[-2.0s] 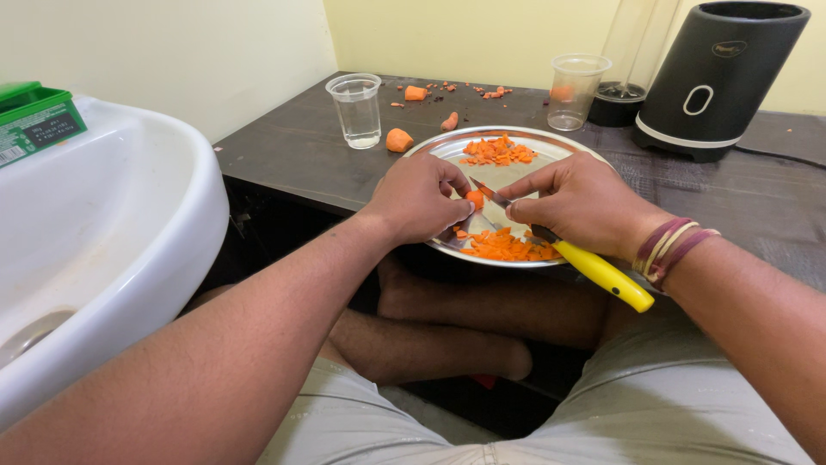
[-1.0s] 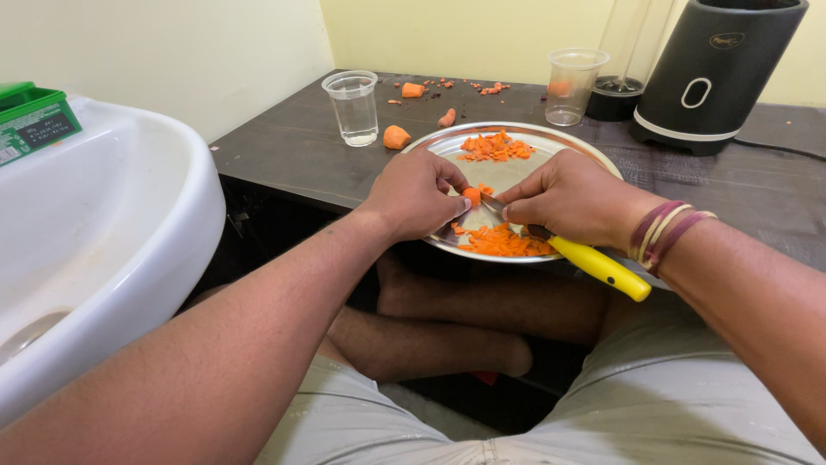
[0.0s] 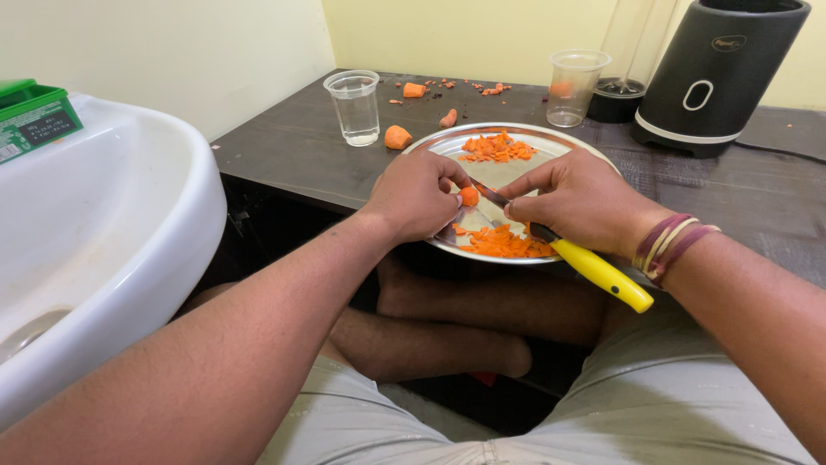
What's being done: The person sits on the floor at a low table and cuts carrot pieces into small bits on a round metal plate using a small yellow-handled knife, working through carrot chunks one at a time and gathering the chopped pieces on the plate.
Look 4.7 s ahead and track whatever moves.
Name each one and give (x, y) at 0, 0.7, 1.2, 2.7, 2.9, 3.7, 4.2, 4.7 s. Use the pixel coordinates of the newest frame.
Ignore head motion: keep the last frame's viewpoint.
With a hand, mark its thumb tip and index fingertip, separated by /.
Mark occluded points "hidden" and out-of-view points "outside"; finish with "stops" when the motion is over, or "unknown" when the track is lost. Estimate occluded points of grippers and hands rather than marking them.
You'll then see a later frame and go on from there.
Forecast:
left hand: (451, 202)/(464, 190) (454, 202)/(463, 190) (456, 204)/(464, 194) (460, 209)/(464, 196) (467, 209)/(460, 198) (468, 209)/(455, 198) (467, 209)/(456, 198) (452, 202)/(460, 192)

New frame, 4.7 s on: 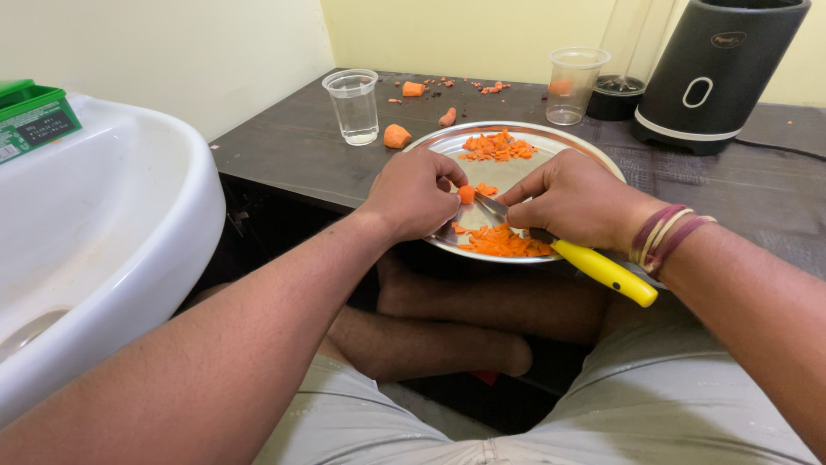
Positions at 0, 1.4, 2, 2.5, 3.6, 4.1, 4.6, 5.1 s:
small yellow-handled knife: (567, 249) (568, 247) (562, 246) (562, 245) (567, 238) (568, 208) (571, 213) (576, 215)
peeled carrot chunk: (466, 195) (471, 194) (468, 193) (468, 192) (451, 181) (432, 164) stops
left hand: (452, 200)/(460, 190) (455, 202)/(464, 191) (462, 200)/(449, 198) (466, 203)/(457, 196) (458, 193)/(451, 180) (434, 173)/(436, 161) (527, 225)/(510, 189) (533, 222)/(498, 146)
right hand: (507, 218)/(501, 210) (505, 216)/(500, 208) (507, 212)/(498, 202) (505, 210)/(493, 203) (513, 201)/(499, 193) (528, 197)/(520, 183) (523, 221)/(520, 198) (533, 224)/(536, 203)

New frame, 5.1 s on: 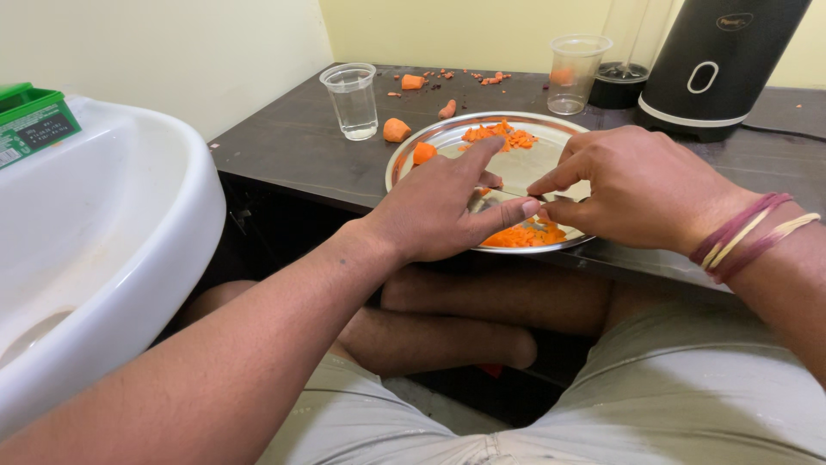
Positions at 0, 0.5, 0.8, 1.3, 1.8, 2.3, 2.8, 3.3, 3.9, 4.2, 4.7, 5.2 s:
small yellow-handled knife: (577, 207) (580, 205) (578, 202) (580, 201) (582, 203) (584, 192) (579, 203) (563, 204) (557, 206) (561, 192) (565, 180) (573, 212)
small cluster of chopped carrot bits: (487, 184) (487, 184) (487, 184) (487, 184) (487, 184) (487, 184) (487, 184) (487, 184) (493, 223) hidden hidden hidden
left hand: (533, 214)/(497, 138) (531, 223)/(498, 130) (515, 207)/(481, 120) (523, 218)/(488, 123) (541, 230)/(507, 124) (503, 193)/(467, 126) (449, 181)/(452, 173) (442, 189)/(452, 173) (444, 191)/(449, 172) (438, 186)/(454, 169) (440, 179)/(453, 168) (448, 181)/(458, 167)
right hand: (534, 217)/(536, 195) (544, 211)/(537, 188) (558, 209)/(542, 191) (553, 210)/(542, 193) (549, 213)/(534, 192) (564, 205)/(547, 185) (564, 184)/(557, 174) (544, 190)/(534, 184) (538, 219)/(519, 205) (529, 199)/(521, 191) (538, 185)/(534, 173) (537, 174)/(534, 172)

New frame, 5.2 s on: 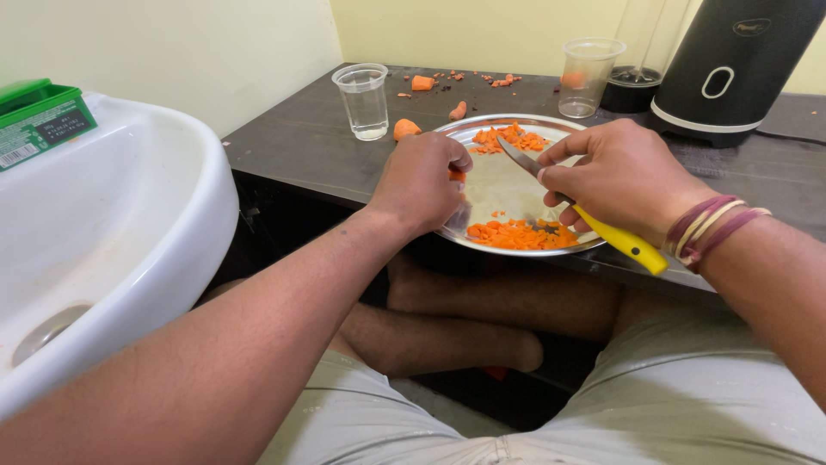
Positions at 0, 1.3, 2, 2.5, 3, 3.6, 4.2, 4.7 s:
small yellow-handled knife: (581, 212) (571, 224) (573, 223) (572, 227) (570, 225) (563, 230) (577, 217) (569, 225)
peeled carrot chunk: (457, 176) (478, 183) stops
left hand: (455, 180)/(466, 166) (466, 188)/(470, 180) (469, 187)/(469, 184) (469, 182)/(466, 184) (478, 186)/(474, 180) stops
right hand: (545, 174)/(541, 172) (517, 190)/(503, 182) (514, 196)/(502, 198) (514, 200)/(501, 196) (516, 188)/(504, 188) (512, 197)/(496, 197) (528, 191)/(513, 190) (511, 185)/(499, 192)

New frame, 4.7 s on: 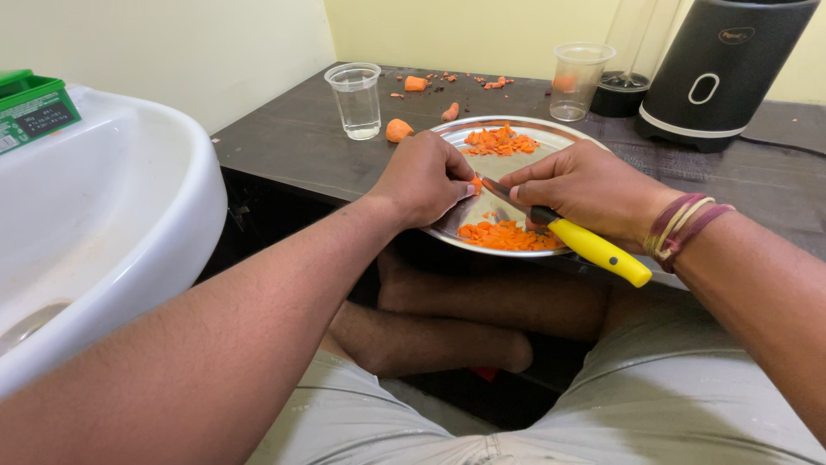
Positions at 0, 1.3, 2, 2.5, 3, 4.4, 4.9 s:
left hand: (473, 189)/(472, 184) (459, 184)/(466, 179) (471, 189)/(466, 186) (455, 177)/(463, 170) (470, 182)/(470, 171) (471, 188)/(473, 180) (462, 187)/(471, 172)
right hand: (507, 189)/(496, 196) (520, 192)/(510, 191) (513, 209)/(500, 197) (519, 195)/(503, 192) (514, 194)/(501, 191) (513, 207)/(502, 198) (520, 207)/(506, 199)

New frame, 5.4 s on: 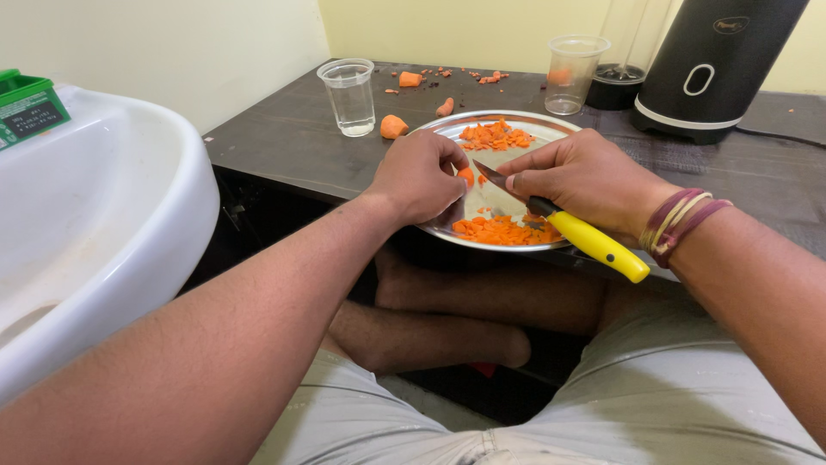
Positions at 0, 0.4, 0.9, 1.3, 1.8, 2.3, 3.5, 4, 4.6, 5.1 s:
right hand: (511, 187)/(497, 182) (505, 189)/(491, 189) (509, 198)/(494, 193) (504, 194)/(493, 195) (500, 183)/(488, 184) (501, 192)/(491, 187) (501, 191)/(490, 188) (501, 196)/(491, 190) (504, 204)/(496, 194) (504, 190)/(492, 187)

